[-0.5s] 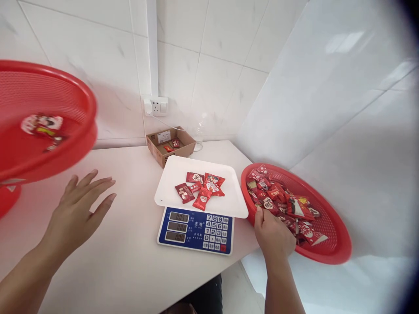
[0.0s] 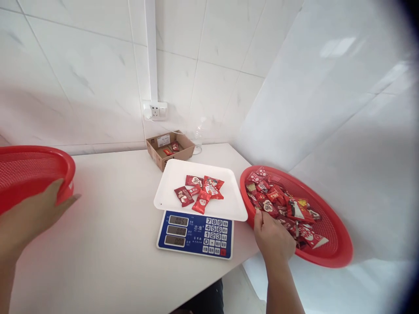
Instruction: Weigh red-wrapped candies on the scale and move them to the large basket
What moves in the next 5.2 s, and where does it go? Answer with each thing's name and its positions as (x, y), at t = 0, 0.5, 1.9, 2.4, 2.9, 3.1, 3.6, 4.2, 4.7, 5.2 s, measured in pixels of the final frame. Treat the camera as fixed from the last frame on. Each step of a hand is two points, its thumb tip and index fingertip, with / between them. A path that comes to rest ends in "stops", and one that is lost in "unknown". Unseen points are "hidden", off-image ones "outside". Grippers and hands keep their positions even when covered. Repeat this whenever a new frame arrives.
dark red wrapped candy: (183, 196) (183, 196) (187, 193) (189, 187) (132, 165) (107, 192) stops
bunch of red wrapped candies: (205, 191) (205, 191) (205, 191) (205, 191) (205, 191) (205, 191) (209, 191) (210, 192) (203, 180) (193, 177)

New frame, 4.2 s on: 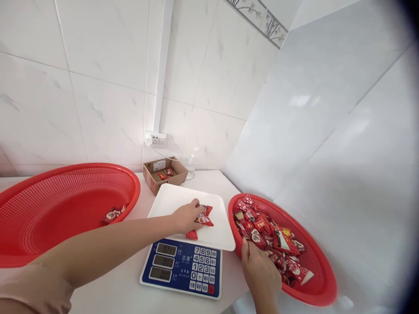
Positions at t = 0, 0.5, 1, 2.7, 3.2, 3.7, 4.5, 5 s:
bunch of red wrapped candies: (200, 218) (194, 205) (185, 202) hidden hidden hidden (67, 211) (67, 211)
red and yellow snack packet: hidden hidden hidden hidden hidden (281, 234) (221, 210) (200, 209)
left hand: (203, 225)/(204, 213) (198, 209)/(198, 201) (184, 206)/(191, 198) (149, 230)/(161, 212) unknown
right hand: (246, 243)/(245, 252) (246, 243)/(245, 251) (246, 243)/(246, 251) (276, 242)/(284, 229) (281, 249)/(286, 233) (287, 244)/(288, 229) (229, 204)/(230, 196) (208, 205)/(209, 200)

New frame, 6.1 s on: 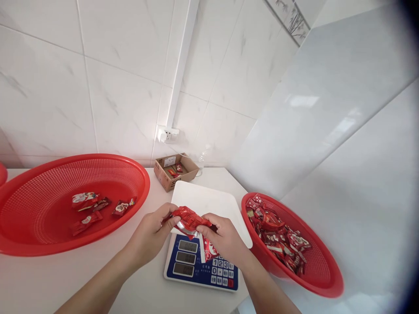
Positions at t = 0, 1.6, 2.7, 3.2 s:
red and yellow snack packet: (191, 221) (202, 215) stops
left hand: (179, 215)/(182, 220) (175, 213)/(174, 204) stops
right hand: (196, 224)/(196, 228) (273, 235)/(274, 240) (262, 246)/(259, 236) (275, 218)/(268, 223)

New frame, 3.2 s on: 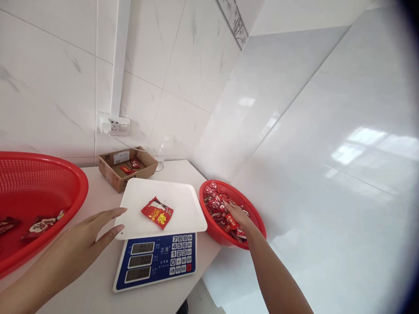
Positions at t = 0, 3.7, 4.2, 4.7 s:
right hand: (224, 201)/(221, 206) (220, 225)/(218, 227) (220, 228)/(220, 234) (226, 212)/(226, 219)

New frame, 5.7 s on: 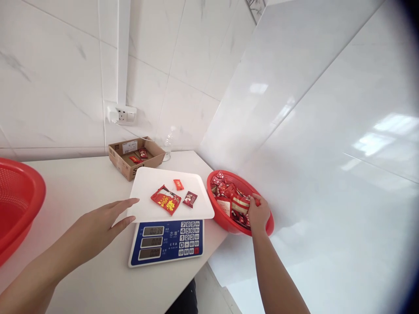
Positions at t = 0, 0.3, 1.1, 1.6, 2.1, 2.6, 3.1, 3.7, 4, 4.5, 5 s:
pale pink packet with red border: (223, 208) (223, 208) (223, 208) (223, 208) (223, 208) (223, 208) (221, 186) (183, 200) (175, 205) (173, 207) (165, 210)
right hand: (253, 197)/(252, 194) (233, 209)/(229, 208) (226, 218)/(224, 215) (239, 197)/(241, 196) (240, 198)/(239, 194) (223, 193)/(221, 196) (229, 184)/(229, 188) (197, 194)/(194, 191) (191, 200)/(185, 193) (185, 207)/(179, 200) (184, 210)/(184, 194)

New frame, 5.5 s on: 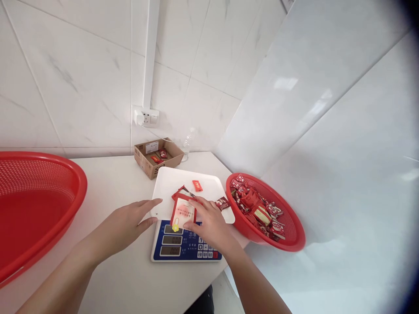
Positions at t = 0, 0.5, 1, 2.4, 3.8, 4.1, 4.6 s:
pale pink packet with red border: (184, 212) (194, 205) (202, 204) (207, 205) stops
right hand: (185, 224)/(186, 200) (201, 213)/(198, 203) (208, 210)/(197, 204) (209, 208)/(204, 196) (257, 208)/(251, 213) (249, 224)/(243, 218) (245, 222)/(242, 213)

